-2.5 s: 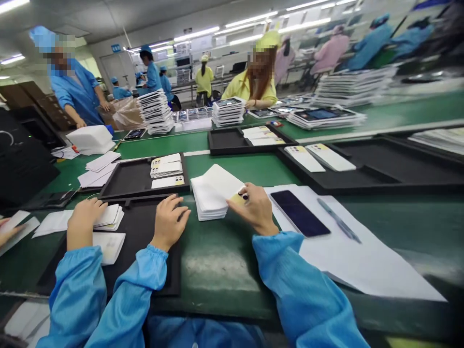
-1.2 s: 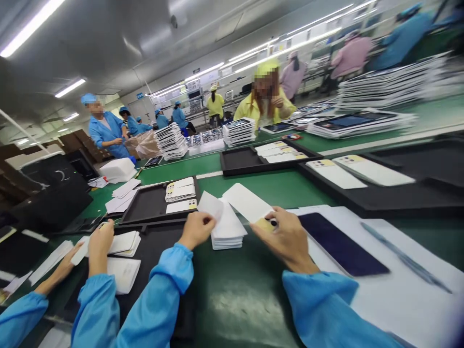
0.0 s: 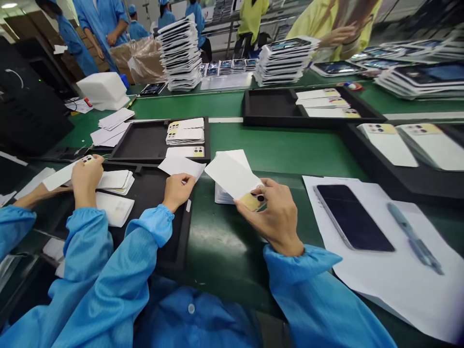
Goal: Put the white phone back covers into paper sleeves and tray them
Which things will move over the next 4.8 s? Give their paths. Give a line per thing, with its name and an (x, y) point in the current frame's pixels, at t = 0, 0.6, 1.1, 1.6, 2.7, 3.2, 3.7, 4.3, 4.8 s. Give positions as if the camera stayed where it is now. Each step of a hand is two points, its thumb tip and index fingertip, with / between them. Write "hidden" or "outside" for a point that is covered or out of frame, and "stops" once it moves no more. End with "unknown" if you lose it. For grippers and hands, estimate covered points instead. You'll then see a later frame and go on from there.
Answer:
white phone back cover: (235, 181) (227, 187) (226, 190) (219, 195) (198, 194) (196, 194) (196, 193) (196, 188) hidden
white paper sleeve: (181, 167) (179, 166) (182, 168) (185, 167) (177, 168) (173, 173) (180, 176) (191, 185) (196, 187)
left hand: (192, 178)/(195, 183) (195, 178)/(198, 181) (195, 181)/(197, 184) (195, 180)/(197, 184) (184, 171)/(198, 166) (173, 169)/(191, 166) (176, 171)/(196, 168) (187, 175)/(207, 176) (192, 176)/(210, 177)
right hand: (239, 199)/(251, 195) (229, 203)/(240, 201) (227, 205)/(238, 205) (219, 209)/(231, 209) (198, 216)/(210, 203) (205, 214)/(215, 190) (205, 219)/(219, 186) (215, 203)/(223, 189) (228, 198)/(220, 200)

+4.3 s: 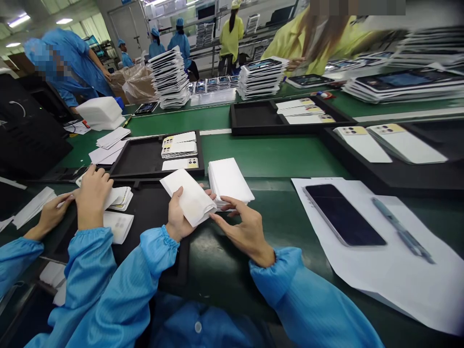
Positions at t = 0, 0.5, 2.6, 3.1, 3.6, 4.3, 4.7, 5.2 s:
white paper sleeve: (188, 196) (192, 198) hidden hidden (112, 232) stops
right hand: (213, 213)/(218, 198) (224, 207)/(217, 209) unknown

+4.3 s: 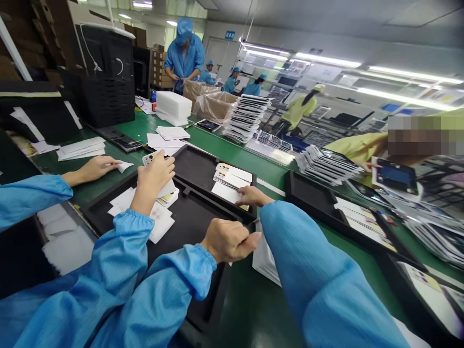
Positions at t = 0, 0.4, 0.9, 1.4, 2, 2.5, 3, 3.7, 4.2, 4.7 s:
white phone back cover: (231, 195) (231, 195) (227, 192) (243, 184) (241, 200) (267, 185) (386, 195) (427, 219) (335, 219) (276, 220)
white paper sleeve: hidden hidden hidden (272, 233) (272, 233) (272, 233) (272, 233) (278, 235) (282, 234) (199, 191)
left hand: (263, 238)/(241, 245) (258, 232)/(244, 248) (251, 226)/(230, 240) (242, 213)/(227, 232) (244, 208)/(230, 208) unknown

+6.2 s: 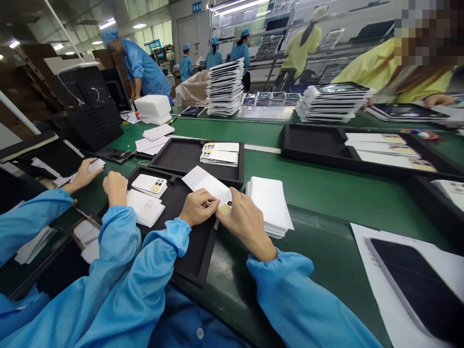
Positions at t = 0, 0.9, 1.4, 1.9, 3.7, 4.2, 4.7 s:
white phone back cover: (216, 192) (195, 196) (198, 195) (205, 195) hidden hidden hidden
white paper sleeve: (200, 182) (174, 178) (192, 188) (203, 189) hidden hidden hidden
stack of sleeved phone covers: (145, 208) (145, 208) (145, 208) (145, 208) (136, 214) (131, 217) (125, 210)
left hand: (218, 200)/(216, 205) (171, 178)/(187, 174) (202, 139)/(211, 140) (200, 179)/(215, 181) (104, 252)/(99, 258) (81, 245)/(82, 256) (77, 248)/(82, 255)
right hand: (220, 207)/(229, 191) (196, 218)/(210, 189) (198, 215)/(209, 197) (212, 213)/(217, 187) (147, 216)/(156, 210) (135, 222)/(143, 214) (141, 215)/(142, 207)

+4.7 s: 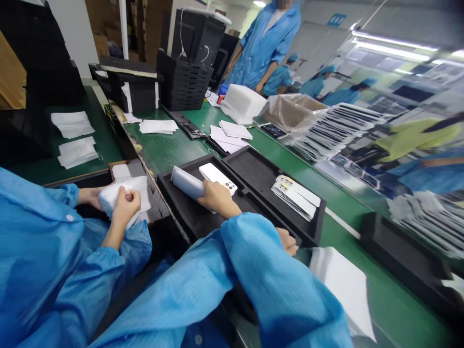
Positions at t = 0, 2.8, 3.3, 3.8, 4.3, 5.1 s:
stack of sleeved phone covers: (189, 184) (275, 199) (191, 189) (197, 185) stops
right hand: (201, 199)/(203, 190) (264, 214)/(276, 196) (189, 205)/(199, 188) (189, 213)/(187, 197) unknown

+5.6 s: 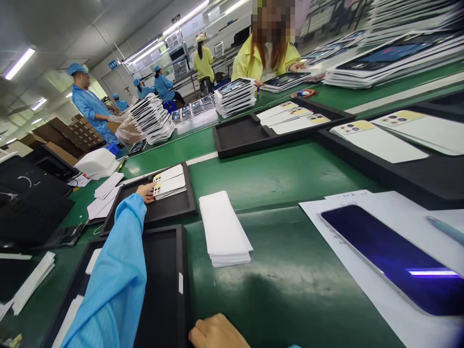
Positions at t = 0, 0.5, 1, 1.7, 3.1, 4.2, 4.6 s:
stack of white phone back covers: (170, 186) (170, 185) (168, 181) (168, 203) (169, 202) (165, 191) (147, 221)
left hand: (158, 182)/(154, 188) (157, 181)/(153, 188) (160, 178)/(157, 181) (163, 199)/(157, 204) (165, 210)/(169, 194) (167, 203)/(162, 185) (145, 237)/(144, 210)
right hand: outside/(198, 346) outside/(197, 345) outside/(196, 344) (183, 345)/(194, 341) stops

